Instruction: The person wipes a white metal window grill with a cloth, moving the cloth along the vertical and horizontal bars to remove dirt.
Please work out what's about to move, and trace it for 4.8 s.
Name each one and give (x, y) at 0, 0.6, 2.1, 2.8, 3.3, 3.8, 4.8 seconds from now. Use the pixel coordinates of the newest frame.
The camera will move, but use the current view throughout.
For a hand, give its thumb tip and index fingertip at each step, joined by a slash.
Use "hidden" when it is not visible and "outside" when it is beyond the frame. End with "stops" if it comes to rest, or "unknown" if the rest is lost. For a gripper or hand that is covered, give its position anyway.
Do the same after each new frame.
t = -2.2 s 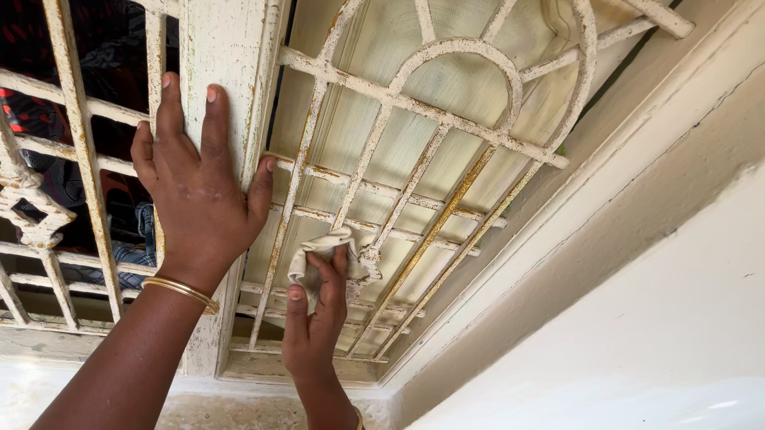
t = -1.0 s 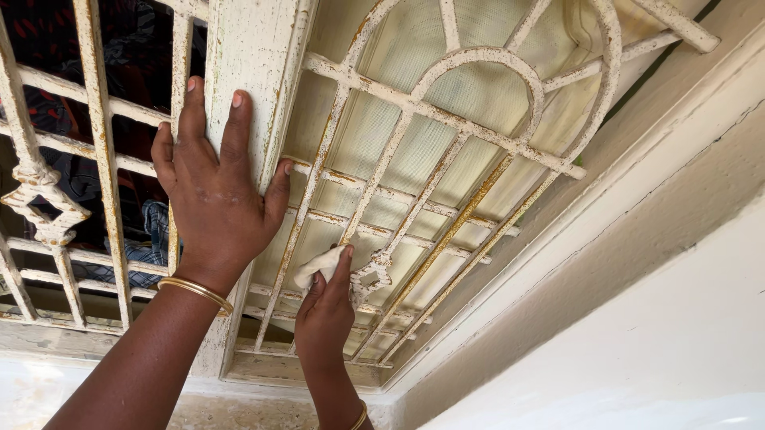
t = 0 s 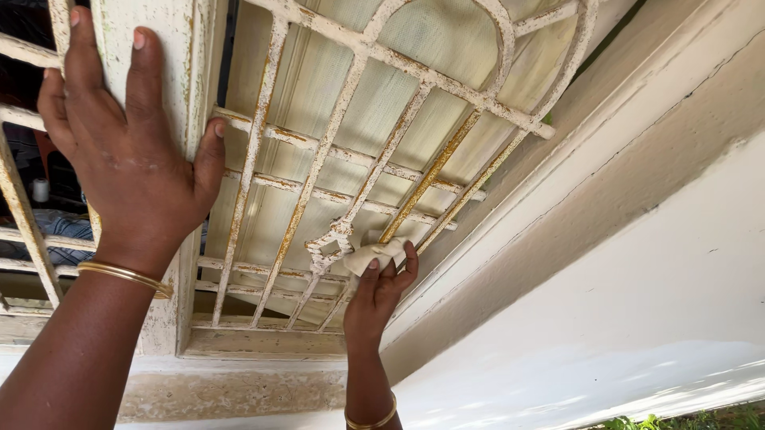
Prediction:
off-white cleaning cloth: (375, 256) (372, 250) (428, 251) (355, 334) (340, 323) (337, 318) (344, 309)
left hand: (213, 134)/(141, 52) (213, 146)/(126, 69) (199, 145)/(130, 86) (210, 140)/(151, 85) (195, 145)/(133, 95) (205, 143)/(158, 110) (292, 268)/(265, 232)
right hand: (376, 263)/(403, 243) (375, 243)/(370, 241) (414, 251)/(448, 233) (358, 337)/(364, 317) (325, 328)/(362, 307) (319, 320)/(356, 308) (324, 300)/(324, 304)

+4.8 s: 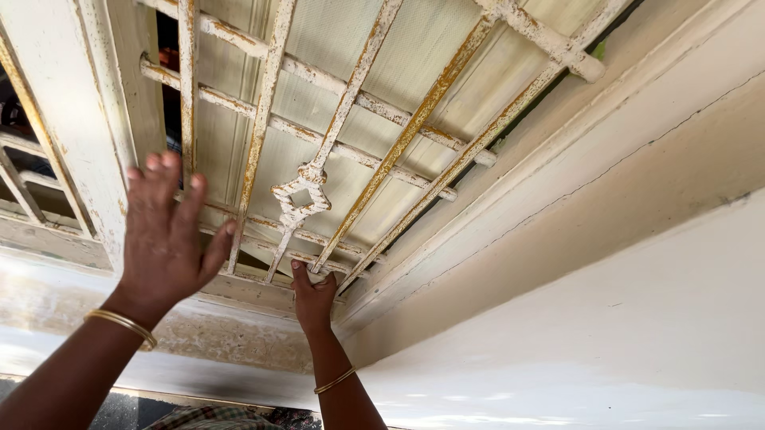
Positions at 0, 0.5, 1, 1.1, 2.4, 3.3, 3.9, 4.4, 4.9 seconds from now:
off-white cleaning cloth: (317, 276) (311, 289) (325, 296) (341, 292) (319, 239) (329, 228) (337, 214) (356, 256) (330, 138)
left hand: (237, 220)/(198, 171) (249, 236)/(208, 206) (253, 239)/(225, 179) (253, 238)/(227, 183) (236, 236)/(214, 197) (239, 233)/(217, 195) (235, 232)/(214, 197) stops
right hand: (295, 263)/(296, 267) (295, 290)/(317, 278) (317, 297)/(329, 282) (334, 291)/(348, 276) (300, 238)/(342, 227) (325, 224)/(330, 218) (334, 208)/(336, 203) (355, 271)/(372, 254) (307, 159)/(352, 128)

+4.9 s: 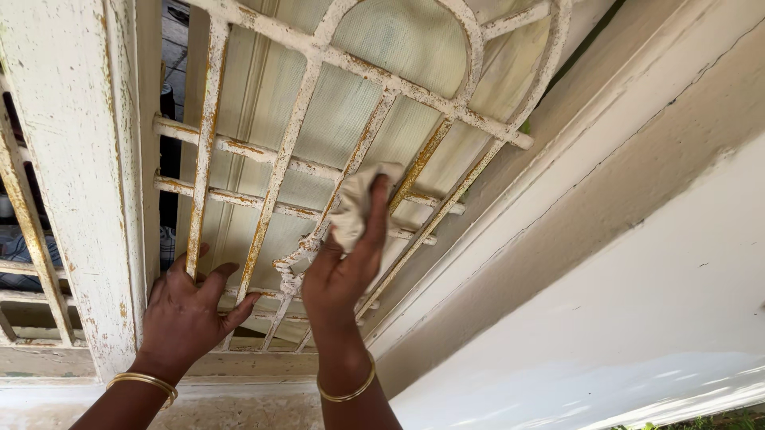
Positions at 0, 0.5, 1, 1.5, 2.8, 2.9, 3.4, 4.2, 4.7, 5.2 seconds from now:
off-white cleaning cloth: (361, 203) (297, 258) (292, 264) (294, 256) (330, 283) (327, 284) (322, 309) (385, 290) (348, 283) (356, 248)
left hand: (254, 299)/(230, 267) (250, 299)/(227, 267) (247, 302)/(225, 270) (247, 304)/(225, 274) (250, 311)/(225, 283) stops
right hand: (339, 223)/(383, 194) (291, 284)/(279, 259) (266, 276)/(320, 244) (300, 254)/(317, 231) (365, 245)/(347, 250) (359, 251)/(341, 257) (325, 301)/(342, 274) (367, 307)/(382, 293) (347, 296)/(362, 267) (364, 253)/(358, 239)

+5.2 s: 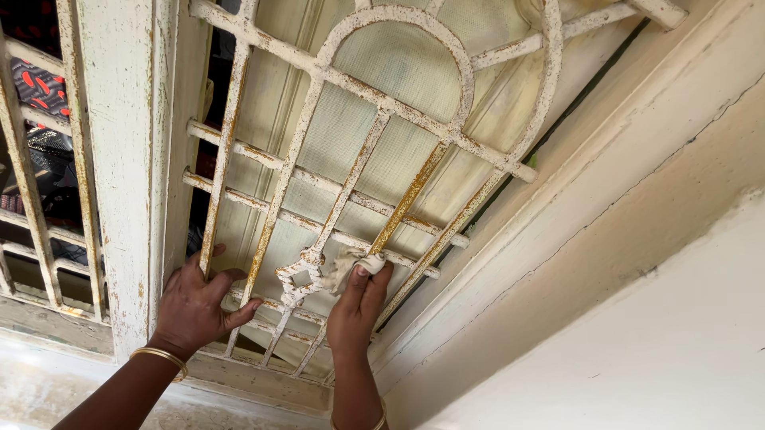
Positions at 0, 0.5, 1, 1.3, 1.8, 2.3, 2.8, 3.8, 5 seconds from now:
off-white cleaning cloth: (355, 266) (329, 308) (367, 319) (430, 278) (390, 290) (378, 302) (349, 358) (313, 368) (314, 414)
right hand: (360, 272)/(360, 258) (327, 310)/(342, 296) (376, 333)/(390, 312) (424, 309)/(438, 280) (351, 299)/(381, 276) (354, 324)/(361, 297) (334, 382)/(332, 360) (299, 376)/(328, 352) (325, 414)/(322, 403)

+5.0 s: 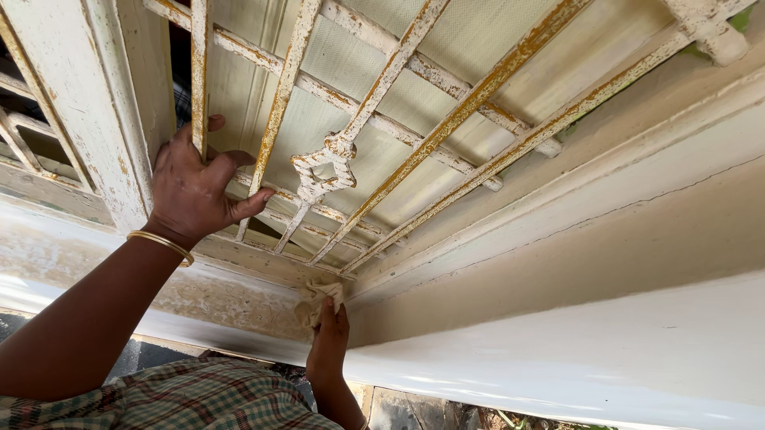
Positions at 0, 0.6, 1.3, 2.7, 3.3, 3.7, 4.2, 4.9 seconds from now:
off-white cleaning cloth: (319, 303) (283, 278) (226, 259) (236, 244) (332, 298) (240, 289) (214, 298) (150, 293)
left hand: (268, 192)/(245, 162) (272, 198)/(250, 167) (254, 204)/(257, 152) (257, 191)/(255, 156) (258, 191)/(255, 157) (254, 194)/(253, 155) (225, 312)/(222, 274) (154, 336)/(164, 295)
right hand: (330, 304)/(326, 294) (289, 272)/(295, 263) (227, 268)/(225, 242) (235, 265)/(234, 237) (315, 315)/(338, 295) (212, 326)/(236, 283) (230, 305)/(220, 290) (241, 156)/(257, 129)

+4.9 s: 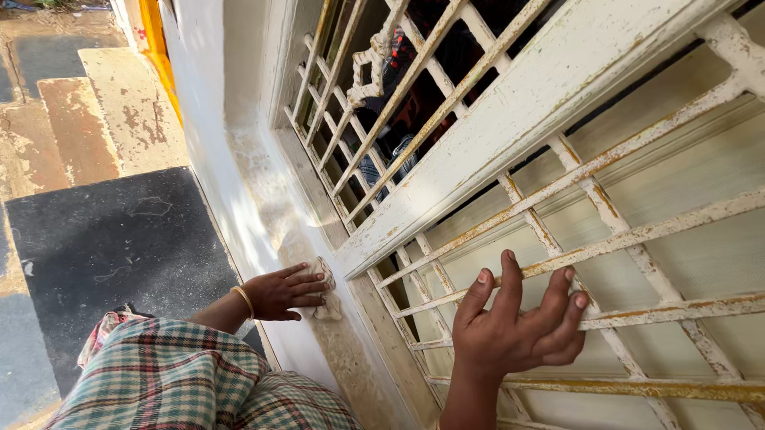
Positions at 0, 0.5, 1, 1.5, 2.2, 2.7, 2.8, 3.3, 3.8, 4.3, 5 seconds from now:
off-white cleaning cloth: (322, 290) (274, 192) (253, 148) (239, 137) (275, 137) (302, 180) (315, 200) (329, 229) (331, 224) (335, 225) (284, 124)
left hand: (301, 321)/(327, 299) (275, 225)/(280, 197) (256, 169)/(259, 147) (236, 148)/(229, 139) (275, 157)/(288, 140) (315, 199)/(317, 194) (321, 221)/(328, 213) (323, 233)/(321, 227) (328, 233)/(331, 221) (327, 213)/(343, 220) (270, 113)/(291, 122)
right hand: (490, 273)/(510, 259) (495, 284)/(511, 274) (491, 286)/(510, 275) (486, 284)/(504, 273) (486, 277)/(503, 272) (488, 272)/(496, 267) stops

